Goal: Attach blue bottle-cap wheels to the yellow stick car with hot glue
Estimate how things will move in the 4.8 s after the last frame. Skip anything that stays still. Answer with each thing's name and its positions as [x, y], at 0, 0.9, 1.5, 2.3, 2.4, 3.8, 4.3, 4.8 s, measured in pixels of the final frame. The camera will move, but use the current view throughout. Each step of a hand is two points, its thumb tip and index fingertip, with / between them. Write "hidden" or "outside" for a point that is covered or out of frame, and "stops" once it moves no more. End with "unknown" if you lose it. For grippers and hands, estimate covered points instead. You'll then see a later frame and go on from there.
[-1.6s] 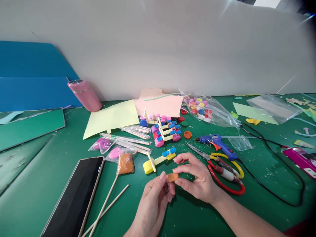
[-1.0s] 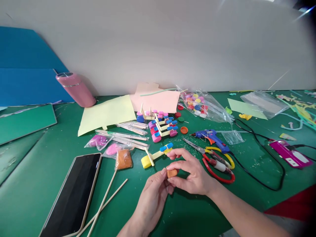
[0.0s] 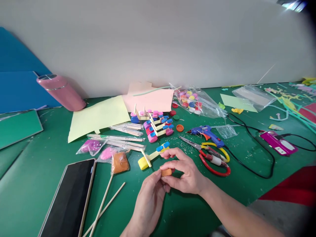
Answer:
left hand: [162, 170]/[167, 171] [170, 173]/[174, 177] [176, 177]/[178, 189] [162, 169]/[178, 177] [161, 169]/[177, 176] [163, 169]/[179, 179] [161, 167]/[174, 175] [168, 172]/[175, 180]
right hand: [164, 178]/[160, 171] [173, 171]/[168, 168] [174, 173]/[170, 173] [169, 169]/[164, 170] [169, 168]/[164, 169] [172, 164]/[163, 164] [171, 171]/[169, 171] [172, 178]/[166, 167]

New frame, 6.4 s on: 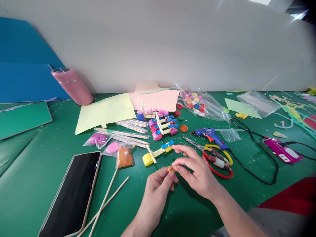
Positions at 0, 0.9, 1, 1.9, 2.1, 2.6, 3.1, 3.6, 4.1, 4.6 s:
small orange clay piece: [171, 169] [173, 171] [173, 170] [173, 170] [172, 168] [177, 177] [177, 175] [175, 173] stops
left hand: [176, 171]/[179, 180] [171, 169]/[175, 181] [172, 169]/[175, 181] [179, 173]/[180, 182] [178, 173]/[180, 176] [176, 174]/[180, 182] [180, 174]/[181, 178] [178, 178]/[181, 183] [178, 177]/[180, 182] [177, 175]/[179, 178]
right hand: [178, 166]/[172, 166] [180, 175]/[172, 168] [181, 174]/[173, 166] [179, 171]/[175, 172] [178, 168]/[175, 168] [181, 174]/[174, 172] [184, 172]/[176, 168] [180, 173]/[175, 169] [180, 171]/[175, 171] [181, 171]/[173, 164]

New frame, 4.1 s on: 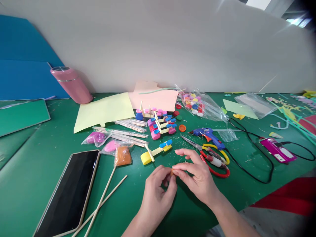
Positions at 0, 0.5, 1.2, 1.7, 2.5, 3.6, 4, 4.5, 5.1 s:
small orange clay piece: [172, 172] [172, 171] [173, 170] [175, 180] [168, 170] [168, 170] [168, 170] [168, 166] [168, 167]
left hand: [175, 175]/[178, 181] [174, 173]/[176, 177] [171, 168]/[174, 178] [174, 172]/[175, 189] [167, 163]/[176, 175] [166, 162]/[175, 174] stops
right hand: [177, 170]/[172, 169] [178, 169]/[170, 162] [180, 170]/[175, 166] [178, 177]/[173, 177] [172, 170]/[167, 167] [172, 167]/[166, 165] [170, 166]/[166, 168] [176, 163]/[171, 161] [174, 165]/[170, 165]

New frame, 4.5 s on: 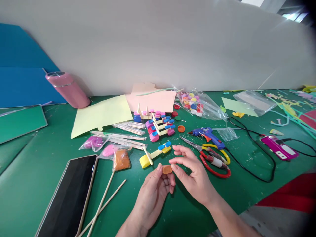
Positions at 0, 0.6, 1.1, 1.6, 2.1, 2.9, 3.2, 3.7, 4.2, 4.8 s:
small orange clay piece: [167, 169] [167, 170] [166, 171] [169, 177] [171, 174] [173, 178] [173, 179] [172, 176] stops
left hand: [163, 165]/[174, 174] [163, 165]/[173, 176] [162, 164]/[175, 174] [169, 166]/[176, 179] [168, 170]/[174, 173] [171, 172]/[174, 184] [170, 172]/[174, 185] [170, 171]/[174, 183] stops
right hand: [175, 166]/[170, 164] [173, 167]/[169, 168] [179, 163]/[170, 161] [172, 187]/[165, 170] [171, 182]/[169, 168] [175, 173]/[170, 171] [173, 172]/[171, 173] [173, 170]/[170, 171] [173, 168]/[171, 170] [173, 169]/[168, 169]

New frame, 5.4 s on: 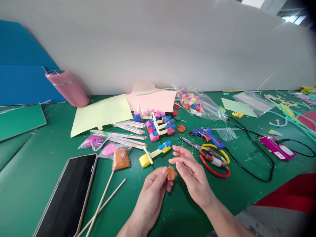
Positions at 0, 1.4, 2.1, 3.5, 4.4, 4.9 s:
small orange clay piece: [171, 173] [170, 174] [171, 175] [170, 175] [168, 170] [165, 169]
left hand: [168, 168]/[173, 179] [168, 169]/[172, 177] [168, 170]/[173, 178] [167, 170]/[172, 183] [169, 172]/[169, 169] [169, 172]/[166, 166]
right hand: [178, 164]/[169, 164] [176, 170]/[167, 167] [174, 171]/[169, 170] [173, 169]/[168, 168] stops

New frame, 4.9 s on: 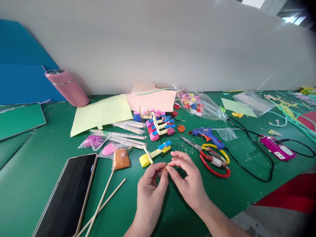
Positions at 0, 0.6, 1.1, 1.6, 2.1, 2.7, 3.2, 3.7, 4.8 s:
small orange clay piece: [165, 169] [168, 169] [168, 170] [167, 170] [170, 178] [172, 176] [172, 172] [172, 169] [167, 168]
left hand: [169, 172]/[166, 166] [169, 170]/[169, 169] [167, 169]/[168, 170] [167, 168]/[168, 169] [173, 174]/[171, 170] [171, 172]/[174, 169] [170, 170]/[176, 174] [165, 166]/[177, 175] [166, 168]/[170, 173]
right hand: [171, 168]/[168, 167] [175, 170]/[167, 166] [175, 171]/[166, 167] [174, 174]/[165, 170] [172, 188]/[165, 172] [172, 181]/[167, 172] [173, 178]/[170, 165] [175, 175]/[174, 172] [171, 173]/[167, 174]

